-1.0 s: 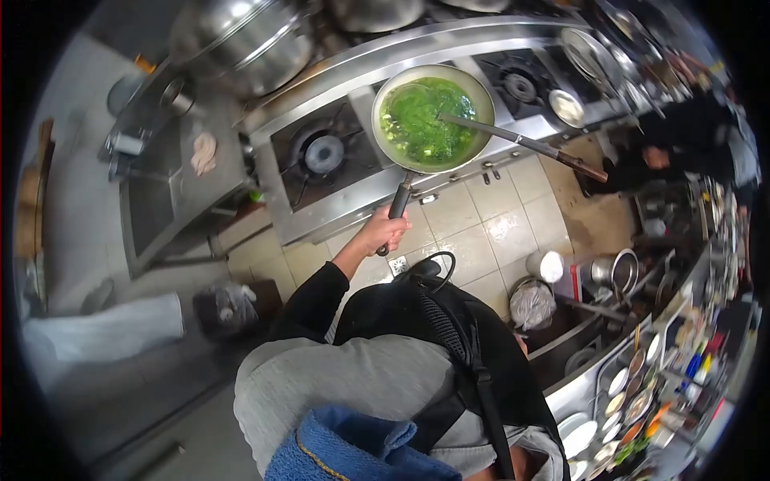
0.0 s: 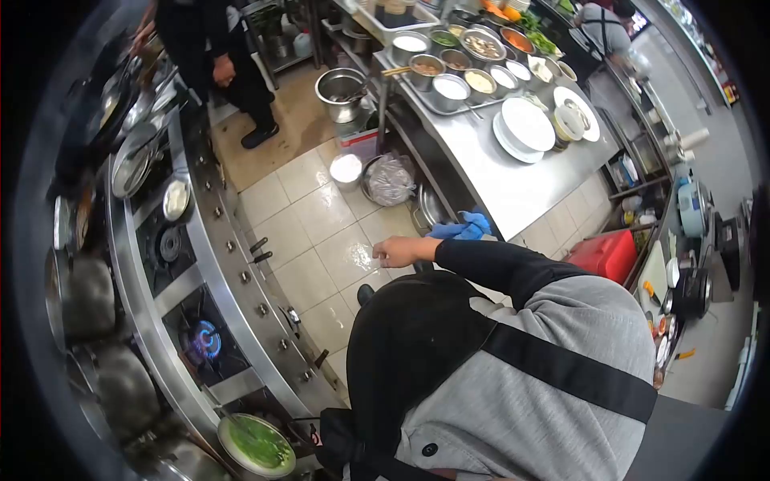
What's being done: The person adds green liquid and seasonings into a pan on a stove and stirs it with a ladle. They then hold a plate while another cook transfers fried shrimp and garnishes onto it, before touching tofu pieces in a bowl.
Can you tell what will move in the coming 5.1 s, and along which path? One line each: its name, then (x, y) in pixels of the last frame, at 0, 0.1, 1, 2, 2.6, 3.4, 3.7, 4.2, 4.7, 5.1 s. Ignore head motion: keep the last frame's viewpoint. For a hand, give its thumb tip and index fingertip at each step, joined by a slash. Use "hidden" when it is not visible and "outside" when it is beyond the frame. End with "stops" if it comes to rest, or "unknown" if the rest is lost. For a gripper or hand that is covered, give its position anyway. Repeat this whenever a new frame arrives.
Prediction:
white bowl with tofu pieces: (527, 124) (527, 124) (535, 121) (495, 137) (490, 131) (483, 130) (478, 126) (475, 127) (468, 127) (468, 124)
left hand: (315, 390)/(320, 389) (317, 380)/(322, 379) (392, 238)/(386, 234) (489, 149)/(493, 146) (486, 160)/(485, 166) (484, 187)/(474, 174) (453, 182)/(454, 157) (483, 189)/(473, 158) (471, 190)/(474, 151) (408, 204)/(405, 196)
right hand: (384, 266)/(376, 257) (391, 255)/(389, 248) (546, 143)/(539, 136) (522, 137)/(500, 132) (518, 133)/(496, 125) (512, 127)/(492, 118) (508, 123)/(490, 114) (506, 123)/(488, 109) (500, 122)/(483, 107) (499, 121)/(483, 108)

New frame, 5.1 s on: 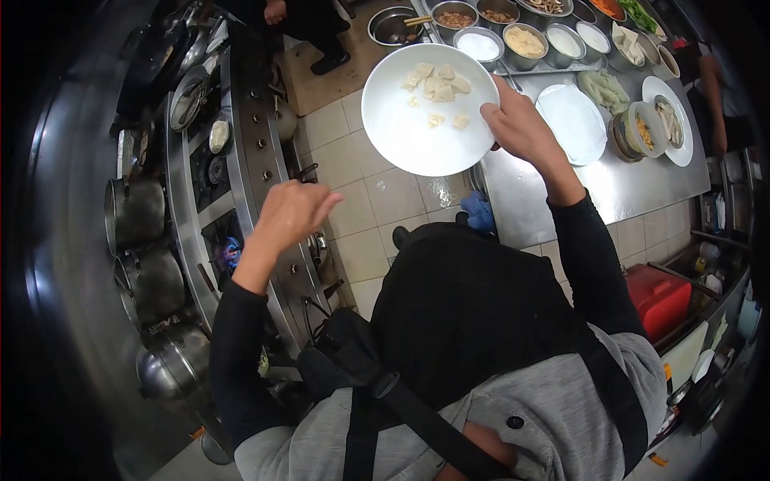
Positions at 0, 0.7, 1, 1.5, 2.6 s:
left hand: (334, 202)/(332, 193) (410, 194)/(421, 150) (377, 204)/(378, 185) (377, 130)/(395, 110) (400, 124)/(428, 109)

